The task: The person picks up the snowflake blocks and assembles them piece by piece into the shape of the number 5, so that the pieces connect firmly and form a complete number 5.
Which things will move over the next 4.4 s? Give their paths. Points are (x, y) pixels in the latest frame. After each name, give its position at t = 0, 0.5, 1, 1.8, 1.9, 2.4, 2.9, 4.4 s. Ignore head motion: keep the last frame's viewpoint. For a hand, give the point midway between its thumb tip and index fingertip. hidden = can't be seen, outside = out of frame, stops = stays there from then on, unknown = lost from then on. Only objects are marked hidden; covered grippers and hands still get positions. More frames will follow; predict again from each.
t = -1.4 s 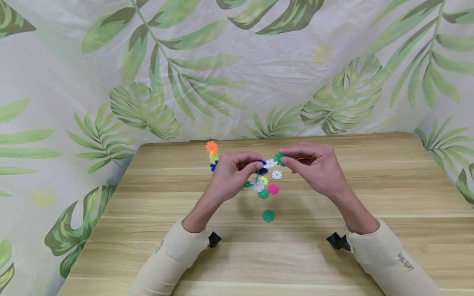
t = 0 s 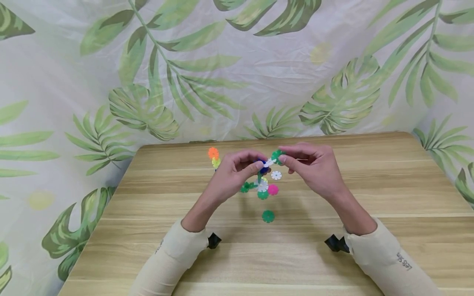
green snowflake block: (277, 157) (272, 159) (270, 161) (264, 163) stops
pink snowflake block: (273, 190) (273, 190) (273, 190) (273, 190) (273, 190) (273, 190) (274, 191) (284, 157)
left hand: (257, 163) (255, 161) (257, 163) (250, 166) (249, 169) (247, 170) (248, 168) (249, 166)
right hand: (271, 155) (267, 159) (264, 160) (270, 155) (269, 157) (266, 172) (263, 186) (273, 157)

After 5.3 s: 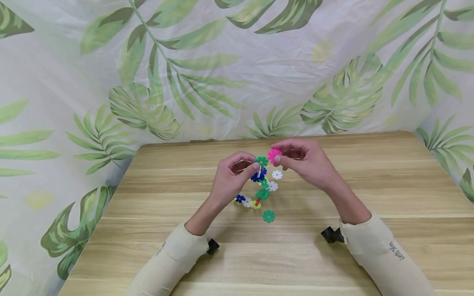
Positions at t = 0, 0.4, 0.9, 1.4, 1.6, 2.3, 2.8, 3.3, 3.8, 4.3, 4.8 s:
pink snowflake block: (275, 156) (274, 159) (276, 160) (276, 161) (274, 162) (271, 164) (272, 166) (270, 168) (269, 161) (267, 161) (265, 155)

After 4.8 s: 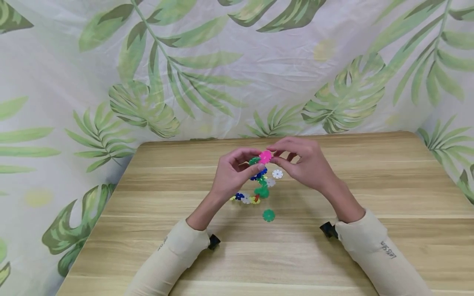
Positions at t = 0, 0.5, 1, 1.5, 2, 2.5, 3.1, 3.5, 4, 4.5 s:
white snowflake block: (277, 174) (277, 174) (276, 174) (278, 176) (281, 165) (284, 153) (276, 151) (271, 153) stops
right hand: (261, 156) (267, 157) (266, 169) (268, 174) (271, 161) (275, 151) (268, 149) (263, 150) stops

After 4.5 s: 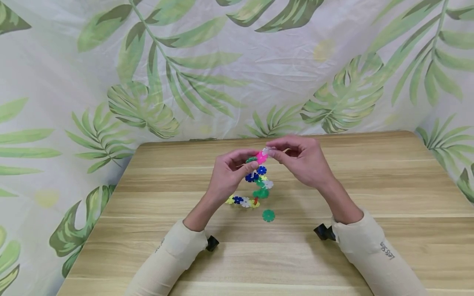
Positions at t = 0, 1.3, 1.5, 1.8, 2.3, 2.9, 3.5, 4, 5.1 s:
multicolored snowflake block assembly: (258, 185) (253, 182) (251, 182) (243, 179) (239, 177) (239, 178) (241, 179) (246, 181) (251, 182)
green snowflake block: (251, 160) (242, 168) (239, 167) (236, 165) (230, 163) (230, 163) (232, 163) (237, 164) (240, 166)
pink snowflake block: (261, 158) (249, 162) (246, 161) (240, 158) (235, 156) (235, 157) (237, 156) (241, 157) (246, 158)
white snowflake block: (267, 151) (254, 153) (251, 151) (245, 150) (241, 148) (241, 148) (242, 148) (246, 147) (250, 149)
green snowflake block: hidden (264, 194) (264, 194) (264, 194) (264, 194) (263, 193) (268, 189) (271, 163) (267, 149)
left hand: (250, 158) (241, 154) (238, 153) (231, 151) (227, 149) (227, 150) (229, 149) (233, 149) (237, 150)
right hand: (259, 150) (253, 150) (256, 151) (256, 161) (255, 186) (253, 193) (257, 187) (262, 161) (258, 148)

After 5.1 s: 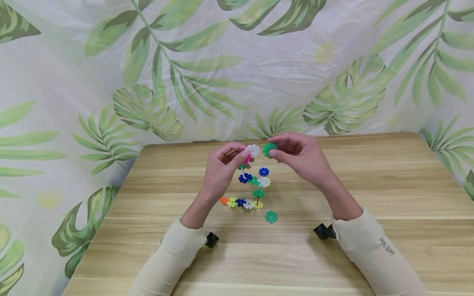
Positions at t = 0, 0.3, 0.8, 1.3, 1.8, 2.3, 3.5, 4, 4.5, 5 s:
green snowflake block: (270, 150) (267, 152) (266, 153) (267, 151) (267, 151) (267, 153) (263, 156) (261, 156) (259, 151) (256, 153)

